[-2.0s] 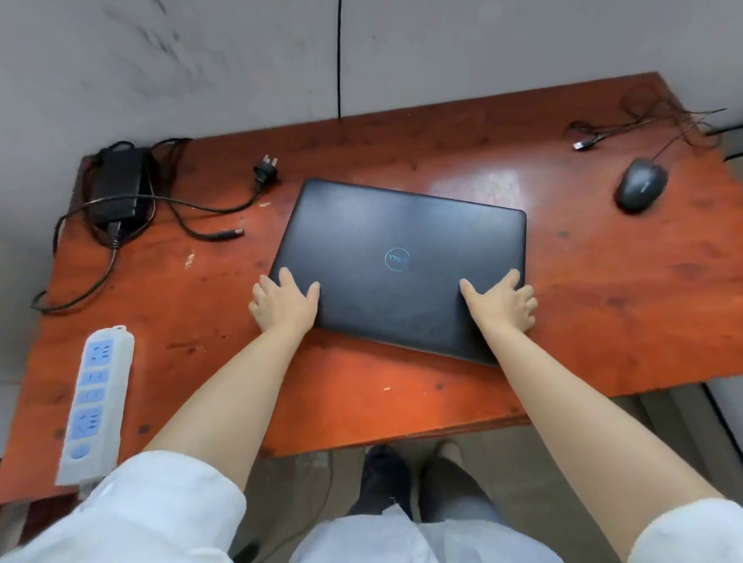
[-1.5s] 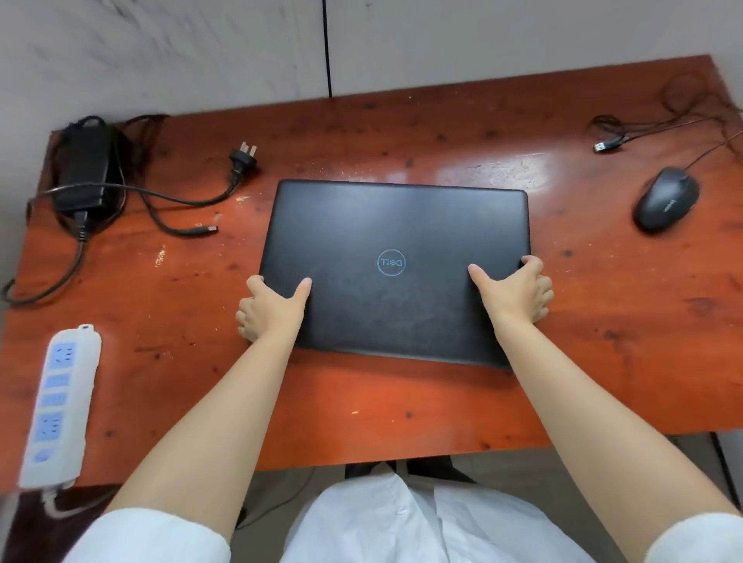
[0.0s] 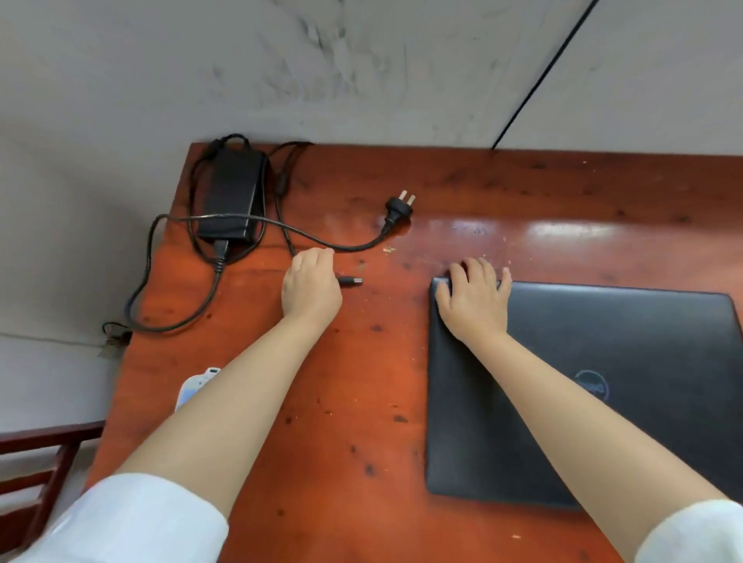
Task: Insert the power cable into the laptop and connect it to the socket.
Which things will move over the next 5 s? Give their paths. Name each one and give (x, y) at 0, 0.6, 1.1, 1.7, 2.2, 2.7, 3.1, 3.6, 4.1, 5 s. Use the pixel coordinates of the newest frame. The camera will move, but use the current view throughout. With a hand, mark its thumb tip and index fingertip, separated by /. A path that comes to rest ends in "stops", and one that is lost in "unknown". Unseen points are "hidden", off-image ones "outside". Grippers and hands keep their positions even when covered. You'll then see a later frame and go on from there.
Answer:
black power cord with three-pin plug: (398, 209) (372, 246) (354, 383) (354, 383) (354, 383) (354, 383) (354, 383) (351, 385) (205, 448) (145, 417)
black charger cable with barrel connector: (347, 281) (347, 281) (347, 281) (405, 310) (415, 302) (419, 300) (422, 300) (412, 298) stops
left hand: (322, 269)/(323, 245) (319, 273)/(330, 269) (320, 321)/(331, 304) (375, 320)/(370, 314) (389, 313)/(386, 311) (396, 294)/(397, 298) (415, 291)/(408, 288) (343, 416)/(331, 380) (197, 464)/(170, 455) (154, 398)/(160, 382)
right hand: (445, 282)/(453, 272) (444, 280)/(457, 281) (449, 276)/(456, 278) (461, 284)/(459, 280) (461, 284)/(457, 280) (460, 287)/(457, 284) (460, 284)/(457, 280) (440, 305)/(436, 299) (373, 361)/(374, 349) (277, 401)/(279, 377)

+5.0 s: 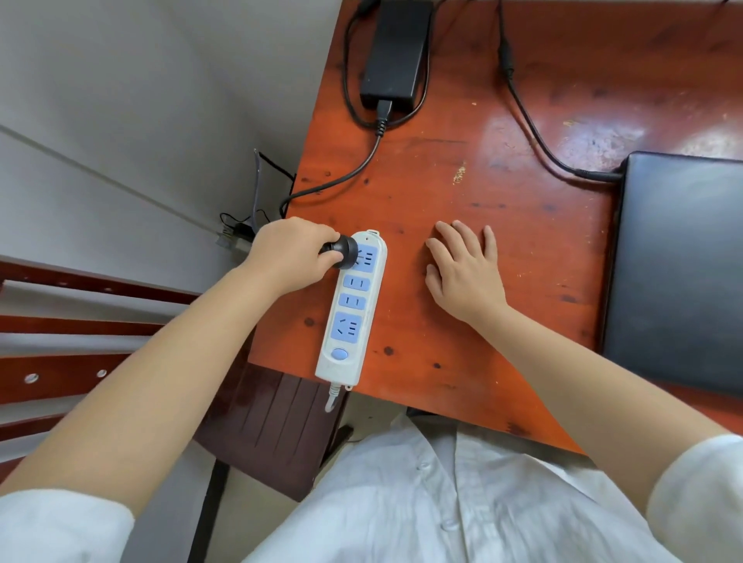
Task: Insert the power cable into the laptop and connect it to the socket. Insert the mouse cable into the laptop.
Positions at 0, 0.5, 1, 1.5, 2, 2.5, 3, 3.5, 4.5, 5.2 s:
black power cord with three-pin plug: (344, 251) (344, 248) (357, 250) (368, 256) (382, 265) (398, 274) hidden hidden hidden hidden
left hand: (338, 243)/(337, 232) (340, 238)/(341, 233) (355, 237)/(334, 241) (357, 246)/(350, 249) (367, 247)/(364, 238) (725, 299)/(714, 257) outside outside outside outside
right hand: (434, 272)/(436, 251) (435, 271)/(437, 251) (435, 270)/(437, 250) (435, 272)/(437, 251) (449, 263)/(446, 245) outside outside outside outside outside

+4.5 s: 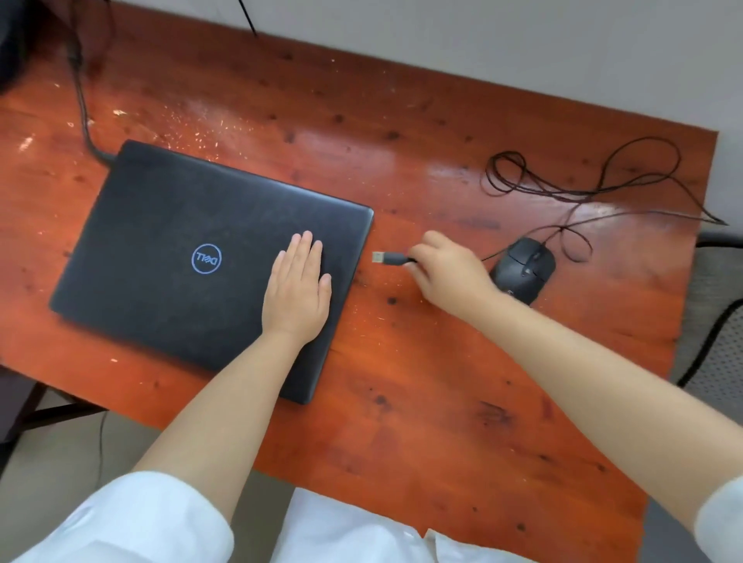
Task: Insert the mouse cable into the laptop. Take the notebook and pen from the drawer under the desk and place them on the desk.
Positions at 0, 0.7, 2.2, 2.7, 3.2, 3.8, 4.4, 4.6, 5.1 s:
black wired mouse: (524, 270) (524, 270) (524, 270) (507, 275) (442, 347) (379, 392) (384, 399) stops
mouse cable with USB plug: (389, 258) (376, 258) (371, 255) (375, 257) (375, 257) (375, 257) hidden hidden hidden
left hand: (320, 271)/(310, 237) (320, 273)/(312, 239) (320, 274)/(310, 242) (318, 270)/(311, 239) (322, 271)/(315, 238) (219, 387)/(234, 366) (107, 474)/(116, 455) (115, 456)/(121, 435) (179, 382)/(148, 355)
right hand: (406, 259)/(412, 254) (390, 257)/(392, 257) (389, 270)/(398, 275) (473, 277)/(508, 255) (424, 356)/(432, 329) (331, 404)/(341, 380) (217, 536)/(233, 512) (228, 505)/(247, 487) (276, 413)/(318, 423)

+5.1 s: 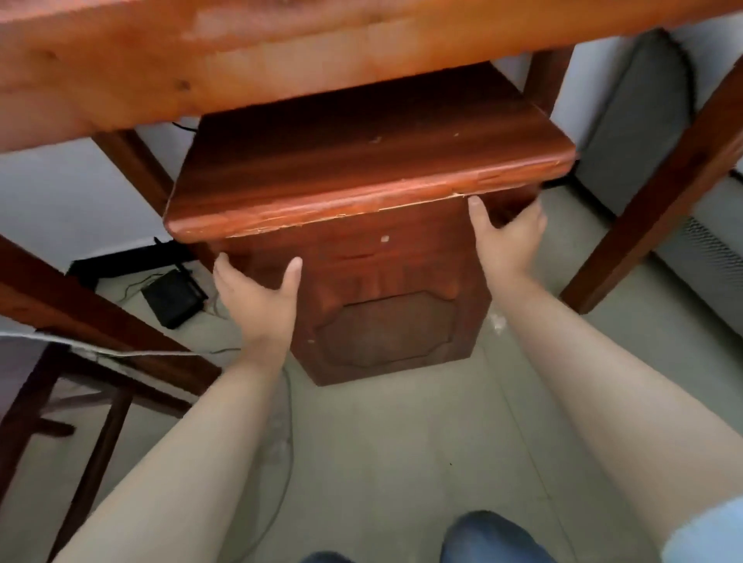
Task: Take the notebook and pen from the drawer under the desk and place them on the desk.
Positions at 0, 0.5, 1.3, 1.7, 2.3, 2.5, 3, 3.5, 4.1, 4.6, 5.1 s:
wooden drawer: (384, 238) (384, 242) (391, 297) (386, 306) (388, 319) (389, 325) (391, 355) stops
gray ring-binder notebook: hidden hidden (360, 306) (360, 306) (360, 306) (360, 306) (360, 306) (374, 314) (400, 325) (387, 442) (350, 190)
black pen: hidden hidden hidden hidden hidden hidden (379, 348) (467, 267) (505, 273) (544, 300) (511, 210)
left hand: (296, 258)/(225, 249) (280, 235)/(216, 243) (271, 301)/(200, 291) (314, 304)/(305, 283) (347, 345)/(326, 324) (352, 362)/(318, 332) (343, 340)/(327, 354) (348, 316)/(328, 303) (369, 336)/(295, 274) (303, 371)/(330, 325) (353, 238)/(336, 155)
right hand: (472, 198)/(532, 194) (481, 197)/(532, 194) (493, 259)/(562, 232) (405, 292)/(433, 278) (403, 339)/(445, 327) (404, 338)/(446, 329) (394, 340)/(413, 350) (472, 277)/(481, 269) (464, 279)/(474, 269) (486, 303)/(539, 323) (467, 214)/(468, 221)

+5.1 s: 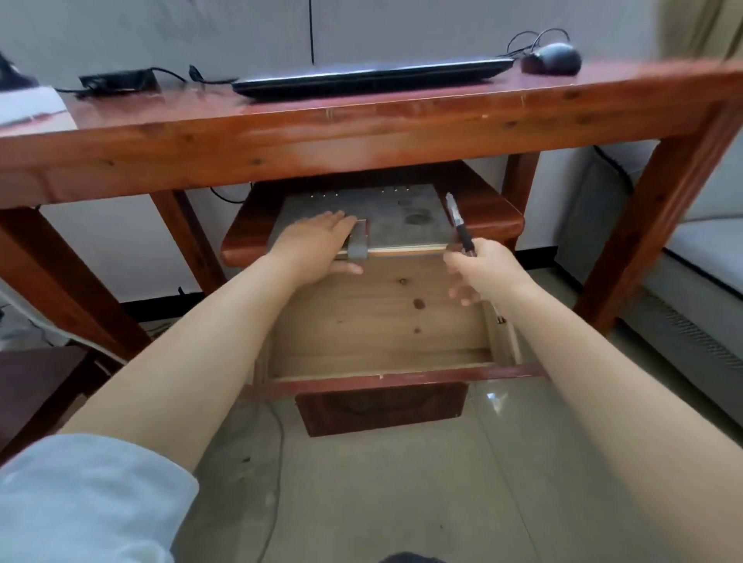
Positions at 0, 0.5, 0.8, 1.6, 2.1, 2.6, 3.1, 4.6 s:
wooden drawer: (387, 342) (386, 348) (389, 334) (375, 279) (368, 278) (368, 278) hidden hidden
gray ring-binder notebook: (360, 221) (361, 226) (359, 223) (358, 219) (350, 226) (326, 158) hidden outside
black pen: (470, 250) (430, 396) (422, 371) (363, 315) (406, 321) (458, 248) outside (213, 95)
left hand: (358, 269)/(350, 213) (362, 249)/(347, 213) (348, 246)/(344, 214) (349, 244)/(345, 211) (352, 263)/(343, 212) (321, 278)/(338, 226) (49, 61)/(73, 139) (134, 92)/(123, 92)
right hand: (440, 252)/(441, 258) (429, 416)/(444, 421) (415, 337)/(424, 355) (362, 314)/(386, 289) (404, 304)/(407, 279) (417, 233)/(418, 240) (278, 0)/outside (216, 86)/(232, 91)

